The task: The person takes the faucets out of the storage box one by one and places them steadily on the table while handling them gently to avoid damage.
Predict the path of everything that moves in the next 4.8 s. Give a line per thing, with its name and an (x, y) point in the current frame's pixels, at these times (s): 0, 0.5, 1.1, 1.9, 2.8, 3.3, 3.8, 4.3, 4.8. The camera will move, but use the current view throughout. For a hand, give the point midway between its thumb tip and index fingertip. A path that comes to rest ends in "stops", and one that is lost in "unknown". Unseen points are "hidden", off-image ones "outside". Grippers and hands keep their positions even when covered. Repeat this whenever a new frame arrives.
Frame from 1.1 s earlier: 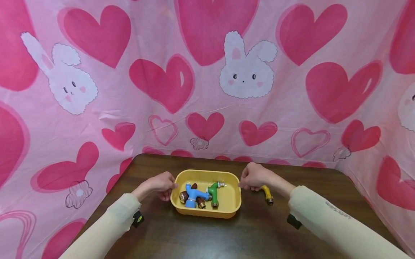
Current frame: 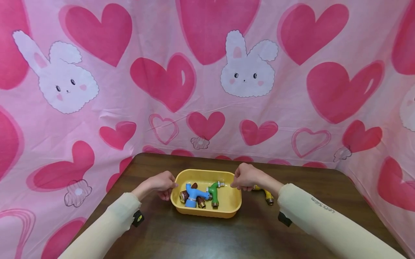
right hand: (234, 188) (231, 189) (227, 190) (224, 190) (219, 195) (216, 199) (215, 199) (218, 199) (220, 200)

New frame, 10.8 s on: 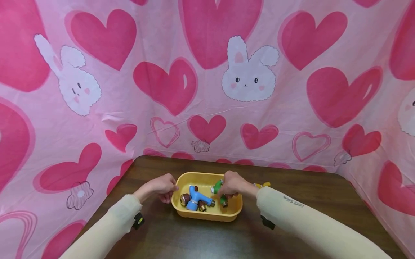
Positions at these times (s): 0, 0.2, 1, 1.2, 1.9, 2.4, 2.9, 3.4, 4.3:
green faucet: (220, 189) (221, 189) (224, 188) (225, 188) (226, 189) (229, 188) (231, 187) (235, 188) (242, 189)
right hand: (220, 198) (222, 198) (226, 198) (226, 198) (228, 197) (231, 197) (234, 196) (238, 196) (245, 198)

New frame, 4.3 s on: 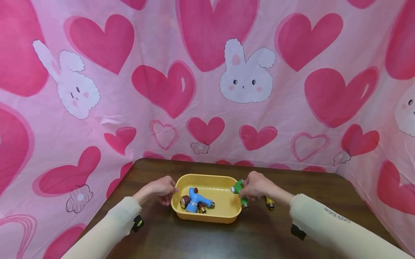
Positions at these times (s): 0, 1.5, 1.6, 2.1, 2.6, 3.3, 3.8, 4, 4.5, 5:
green faucet: (241, 190) (252, 191) (252, 191) (255, 192) (258, 193) (265, 195) (272, 198) (274, 198) (280, 199) (286, 198)
right hand: (244, 199) (256, 202) (256, 202) (259, 203) (263, 203) (270, 206) (276, 209) (280, 209) (286, 209) (291, 208)

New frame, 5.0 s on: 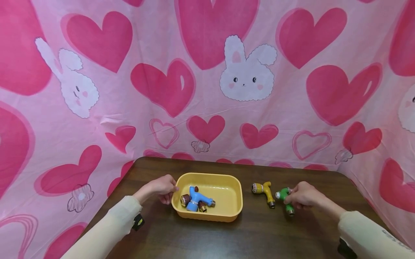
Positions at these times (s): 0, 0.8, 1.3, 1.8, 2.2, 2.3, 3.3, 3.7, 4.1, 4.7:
right hand: (292, 206) (299, 204) (301, 203) (299, 203) stops

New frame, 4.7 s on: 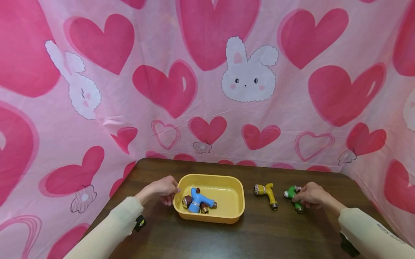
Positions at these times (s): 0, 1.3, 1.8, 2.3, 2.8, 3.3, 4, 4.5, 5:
right hand: (300, 204) (299, 202) (299, 199) (296, 198) (293, 200) (287, 198) (281, 200) (277, 198) (273, 199)

